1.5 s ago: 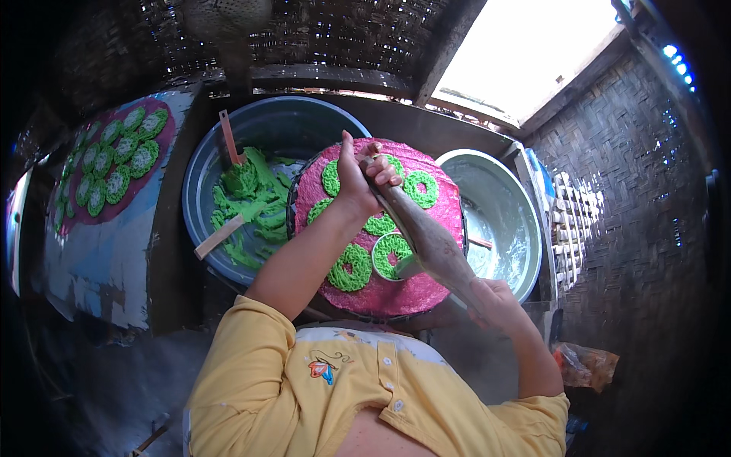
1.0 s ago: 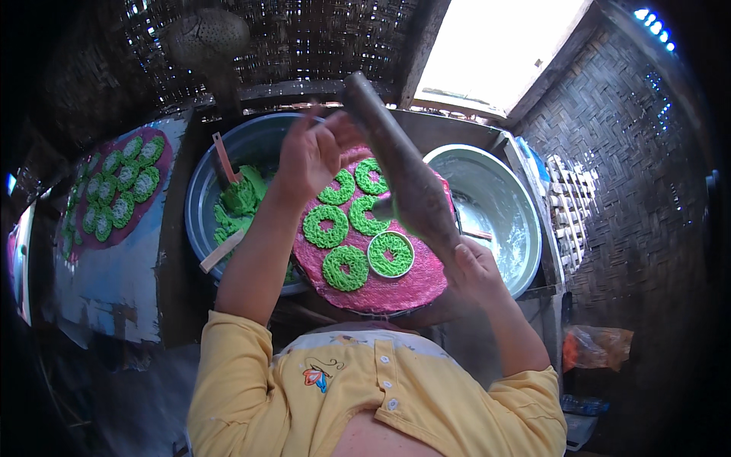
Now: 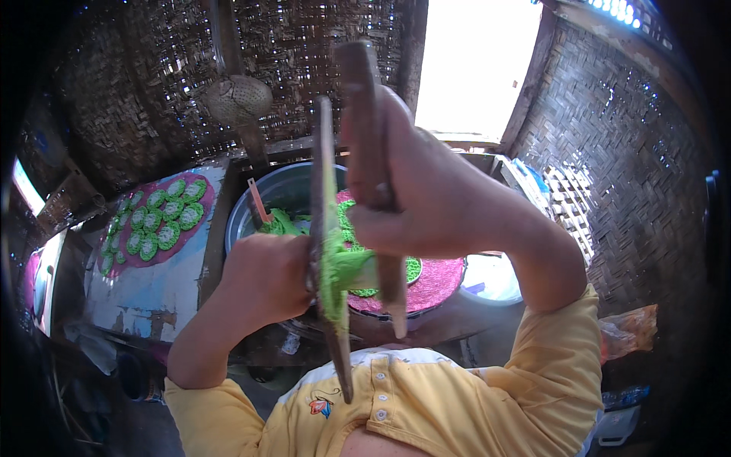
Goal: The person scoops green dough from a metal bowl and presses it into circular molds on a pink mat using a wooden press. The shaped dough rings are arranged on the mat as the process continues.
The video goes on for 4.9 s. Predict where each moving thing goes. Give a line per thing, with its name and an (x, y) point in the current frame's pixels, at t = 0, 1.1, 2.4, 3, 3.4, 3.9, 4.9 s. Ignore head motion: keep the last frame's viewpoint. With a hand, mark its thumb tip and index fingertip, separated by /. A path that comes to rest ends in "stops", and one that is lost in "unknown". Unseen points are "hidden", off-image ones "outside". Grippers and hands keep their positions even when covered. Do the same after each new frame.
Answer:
wooden press plunger with green-stained peg: (377, 206) (120, 250) (125, 257) (119, 243) (124, 257) (158, 330) (218, 368)
green-stained wooden press half with metal barrel: (329, 268) (85, 269) (90, 264) (86, 259) (86, 263) (164, 291) (213, 303)
flat wooden spatula: hidden (271, 262) (276, 253) (261, 231) (248, 193) (250, 254) (244, 282)
left hand: (318, 286)/(307, 256) (82, 275)/(86, 256) (86, 269)/(91, 257) (80, 266)/(89, 247) (101, 256)/(100, 247) (167, 299)/(158, 266) (216, 317)/(205, 293)
right hand: (371, 214)/(369, 140) (251, 271)/(262, 271) (258, 258)/(258, 260) (245, 233)/(243, 235) (219, 213)/(223, 216) (214, 278)/(221, 245) (236, 293)/(215, 282)

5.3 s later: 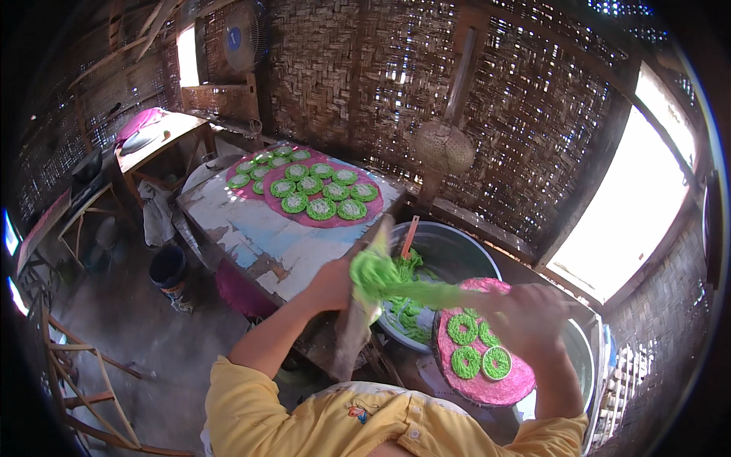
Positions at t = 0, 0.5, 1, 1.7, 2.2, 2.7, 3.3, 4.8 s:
wooden press plunger with green-stained peg: (359, 334) (359, 326) (375, 329) (399, 333) (416, 324) (382, 331) (362, 333) (394, 329)
green-stained wooden press half with metal barrel: (368, 280) (349, 272) (383, 288) (383, 276) (386, 264) (368, 267) (390, 284) (355, 315)
flat wooden spatula: (457, 298) (448, 288) (415, 278) (413, 272) (432, 280) (440, 274) (432, 286) hidden
left hand: (375, 297)/(375, 271) (363, 289)/(369, 261) (388, 300)/(386, 277) (390, 290)/(385, 252) (396, 274)/(385, 250) (376, 280)/(381, 243) (386, 290)/(383, 263) (336, 326)/(337, 309)
right hand: (486, 304)/(493, 287) (473, 306)/(481, 286) (443, 296)/(444, 274) (434, 312)/(433, 298) (453, 308)/(454, 292) (463, 300)/(464, 284) (457, 306)/(456, 291) (359, 364)/(394, 310)

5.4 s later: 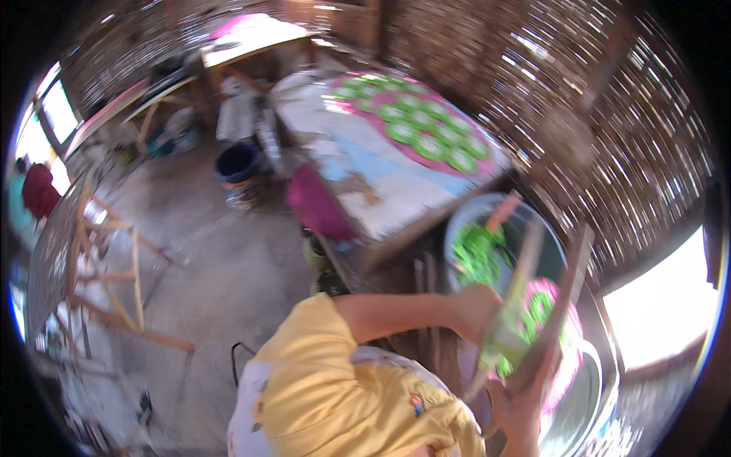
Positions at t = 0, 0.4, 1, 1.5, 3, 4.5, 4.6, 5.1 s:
wooden press plunger with green-stained peg: (544, 348) (629, 350) (598, 284) (578, 280) (588, 289) (600, 357) (598, 348) (597, 358)
green-stained wooden press half with metal barrel: (505, 326) (605, 328) (581, 308) (569, 308) hidden (583, 355) (582, 346) (584, 355)
left hand: (490, 343)/(497, 322) (601, 345)/(608, 330) (589, 304)/(594, 284) (582, 286)/(579, 268) (583, 304)/(592, 287) (592, 275)/(600, 290) (589, 266)/(596, 281) (589, 280)/(592, 296)
right hand: (489, 379)/(555, 331) (616, 396)/(596, 361) (573, 363)/(576, 359) (577, 356)/(577, 360) (577, 380)/(571, 382) (600, 387)/(574, 382) (597, 379)/(575, 375) (595, 387)/(579, 387)

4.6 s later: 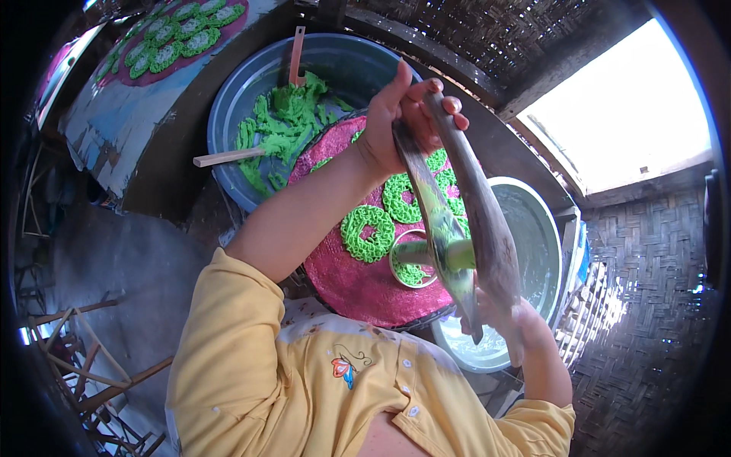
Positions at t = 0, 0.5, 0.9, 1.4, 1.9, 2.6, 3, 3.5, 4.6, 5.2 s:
wooden press plunger with green-stained peg: (495, 251) (498, 272) (527, 227) (227, 193) (177, 209) (182, 222) (180, 231) (180, 246) (413, 334) (397, 327)
green-stained wooden press half with metal barrel: (445, 251) (461, 267) (484, 221) (287, 217) (242, 223) (246, 241) (242, 248) (241, 262) (375, 339) (361, 324)
circular ring mold: (416, 258) (416, 258) (416, 258) (416, 258) (416, 258) (416, 256) (419, 260) (373, 290) (366, 296) (366, 296)
left hand: (397, 64)/(431, 89) (416, 93)/(440, 127) (454, 202)/(483, 176) (308, 217)/(301, 182) (286, 214)/(260, 189) (282, 224)/(266, 189) (274, 236)/(261, 194) (274, 242)/(268, 191) (271, 147)/(337, 138) (273, 145)/(328, 147)
right hand: (512, 318)/(470, 291) (509, 334)/(484, 315) (519, 319)/(490, 253) (424, 293)/(454, 236) (422, 302)/(447, 247) (453, 267)/(458, 272) (449, 270)/(453, 273) (406, 298)/(411, 300) (460, 366)/(429, 367) (444, 362)/(439, 364)

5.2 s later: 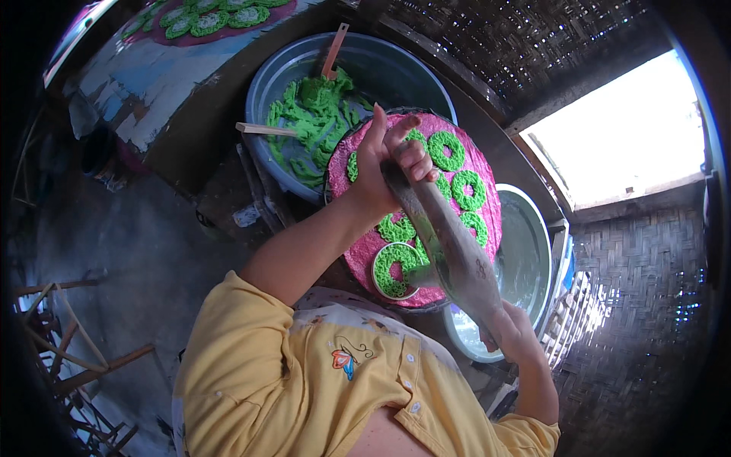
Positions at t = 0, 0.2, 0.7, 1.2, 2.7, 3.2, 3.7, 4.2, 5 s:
wooden press plunger with green-stained peg: (466, 268) (454, 273) (509, 279) (448, 387) hidden hidden hidden hidden hidden
green-stained wooden press half with metal barrel: (434, 268) (425, 278) (473, 286) hidden hidden hidden hidden hidden hidden
wooden press plunger with white peg: (255, 187) (255, 187) (255, 187) (255, 207) (146, 212) (277, 158) (507, 244) (479, 273) (469, 252)
white-stained wooden press half with metal barrel: (272, 187) (272, 187) (272, 187) (262, 220) (203, 212) (306, 179) (469, 224) (445, 272) (433, 253)
left hand: (370, 108)/(424, 117) (357, 111)/(417, 119) (235, 174)/(237, 176) (260, 220)/(255, 205) (220, 192)/(236, 186) (324, 168)/(322, 151) (469, 257)/(479, 220) (441, 99)/(487, 134) (432, 68)/(487, 106)
right hand: (496, 305)/(481, 319) (482, 320)/(466, 325) (467, 382)/(475, 364) (475, 424)/(475, 399) unknown

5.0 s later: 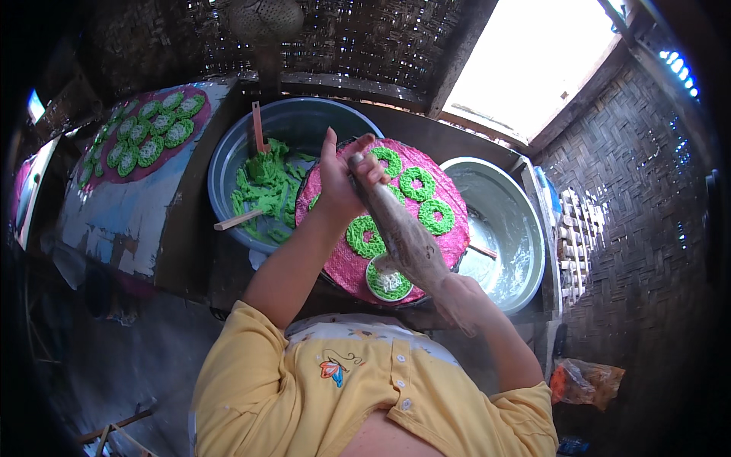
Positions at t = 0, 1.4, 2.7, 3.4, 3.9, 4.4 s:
wooden press plunger with white peg: (413, 246) (622, 209) (448, 175) (519, 339) (456, 319) (466, 300)
white-stained wooden press half with metal barrel: (393, 258) (564, 197) (469, 97) (544, 247) (473, 169) (471, 194)
knife with brown handle: (482, 250) (482, 250) (502, 213) (576, 225) (619, 249) (506, 200)
left hand: (325, 131)/(374, 138) (568, 207)/(561, 191) (475, 120)/(465, 112) (545, 272)/(547, 226) (496, 221)/(482, 175) (482, 205)/(483, 173)
right hand: (443, 278)/(435, 294) (645, 219)/(650, 221) (530, 219)/(525, 215) (615, 243)/(611, 218) (640, 255)/(645, 241) (545, 272)/(561, 235)

